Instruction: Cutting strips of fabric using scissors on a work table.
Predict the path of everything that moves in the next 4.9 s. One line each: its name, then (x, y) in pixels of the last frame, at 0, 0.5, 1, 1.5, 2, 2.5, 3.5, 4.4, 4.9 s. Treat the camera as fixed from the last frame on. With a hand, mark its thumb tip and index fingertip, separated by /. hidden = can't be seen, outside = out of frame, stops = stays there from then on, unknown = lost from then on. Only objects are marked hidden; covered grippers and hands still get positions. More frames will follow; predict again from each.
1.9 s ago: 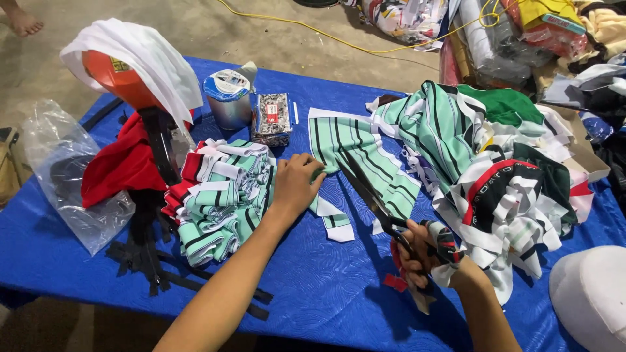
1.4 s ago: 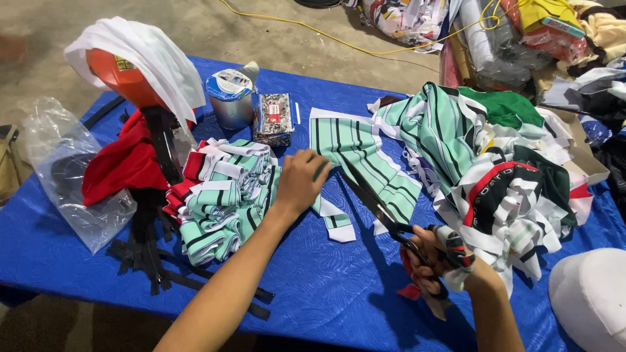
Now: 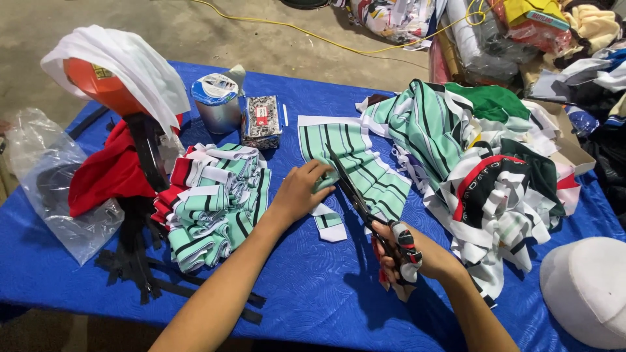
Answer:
right hand: (373, 225)/(371, 257) (370, 224)/(375, 258) (369, 226)/(380, 257) (371, 228)/(382, 257) (372, 227)/(383, 258) (372, 226)/(384, 255) (373, 226)/(385, 258) (379, 232)/(375, 261) (376, 227)/(375, 259)

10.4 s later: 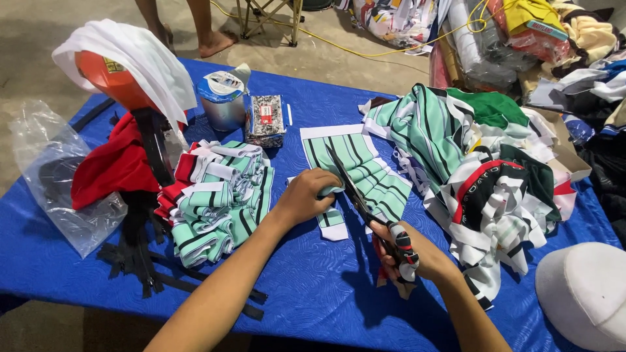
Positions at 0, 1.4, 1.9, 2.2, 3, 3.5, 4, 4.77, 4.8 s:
left hand: (334, 195)/(340, 188) (333, 196)/(340, 189) (334, 198)/(340, 191) (335, 198)/(340, 191) (335, 201)/(342, 193) (328, 175)/(326, 167) (321, 173)/(323, 164) stops
right hand: (369, 222)/(377, 258) (361, 226)/(377, 257) (359, 221)/(371, 251) (356, 225)/(370, 254) (355, 221)/(368, 253) (358, 217)/(368, 251) (362, 220)/(373, 253) (367, 228)/(377, 257) (367, 228)/(377, 257)

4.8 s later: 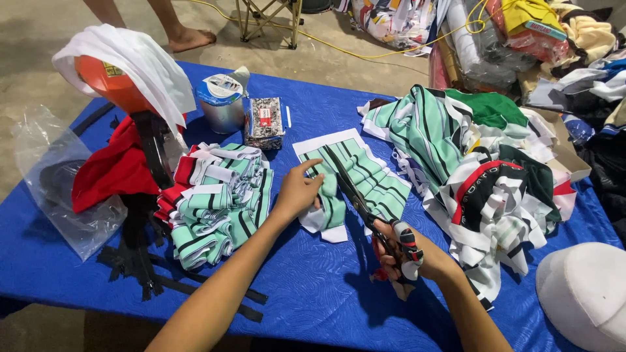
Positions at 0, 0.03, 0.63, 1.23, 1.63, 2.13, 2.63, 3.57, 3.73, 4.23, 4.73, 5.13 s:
large black scissors with cloth-wrapped handles: (372, 218) (371, 218) (368, 211) (370, 213) (368, 211) (369, 212) (369, 212) (367, 212) (367, 212) (368, 211) (366, 211) (364, 206)
left hand: (322, 177)/(322, 162) (321, 177)/(323, 164) (320, 175)/(325, 163) (326, 183)/(323, 167) (331, 184)/(326, 164) stops
right hand: (366, 229)/(376, 258) (366, 229)/(376, 258) (366, 222)/(380, 251) (372, 224)/(376, 252) (368, 220)/(378, 249) (369, 221)/(377, 249) (375, 215)/(373, 246) (366, 220)/(379, 250) (367, 221)/(378, 251) (366, 217)/(376, 250) (364, 219)/(376, 250) (362, 213)/(370, 245)

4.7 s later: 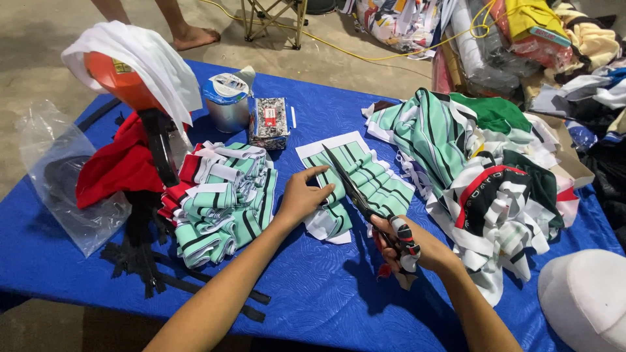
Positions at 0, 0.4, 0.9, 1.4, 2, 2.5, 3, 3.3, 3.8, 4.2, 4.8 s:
large black scissors with cloth-wrapped handles: (370, 213) (368, 208) (366, 205) (361, 204) (359, 200) (360, 198) (362, 195) (363, 194) (361, 191) (360, 190) (357, 186)
right hand: (367, 221)/(379, 252) (366, 216)/(373, 248) (361, 214)/(373, 245) (360, 210)/(374, 242) (354, 208)/(365, 240) (357, 203)/(373, 233) (362, 199)/(374, 228) (364, 203)/(376, 229) (368, 208)/(364, 220) (360, 195)/(375, 220) (359, 192)/(371, 215)

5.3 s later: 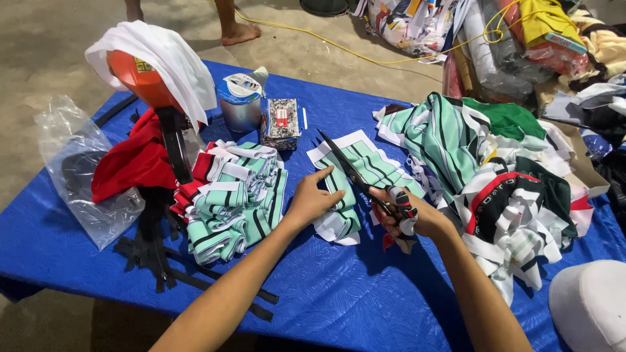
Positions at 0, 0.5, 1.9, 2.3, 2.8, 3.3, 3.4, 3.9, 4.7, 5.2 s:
large black scissors with cloth-wrapped handles: (367, 189) (367, 189) (363, 187) (369, 194) (418, 173) (416, 171) (416, 170) (423, 175) stops
narrow mint striped fabric strip: (339, 198) (339, 198) (339, 198) (336, 201) (336, 205) (337, 206) (337, 206) (344, 211) (352, 199) (359, 201)
left hand: (348, 196)/(335, 168) (346, 197)/(334, 169) (345, 198)/(333, 170) (338, 191)/(327, 166) (335, 184)/(337, 169) (340, 183)/(341, 174) (342, 182)/(344, 172) (356, 192)/(355, 169) (360, 200)/(358, 194) (359, 206)/(358, 200)
right hand: (362, 191)/(376, 218) (366, 188)/(379, 216) (363, 191)/(376, 218) (371, 194)/(387, 218) (407, 191)/(424, 201) (408, 201)/(424, 197) (407, 202)/(423, 195) (360, 197)/(360, 188) (376, 187)/(369, 192) (388, 181)/(379, 180)

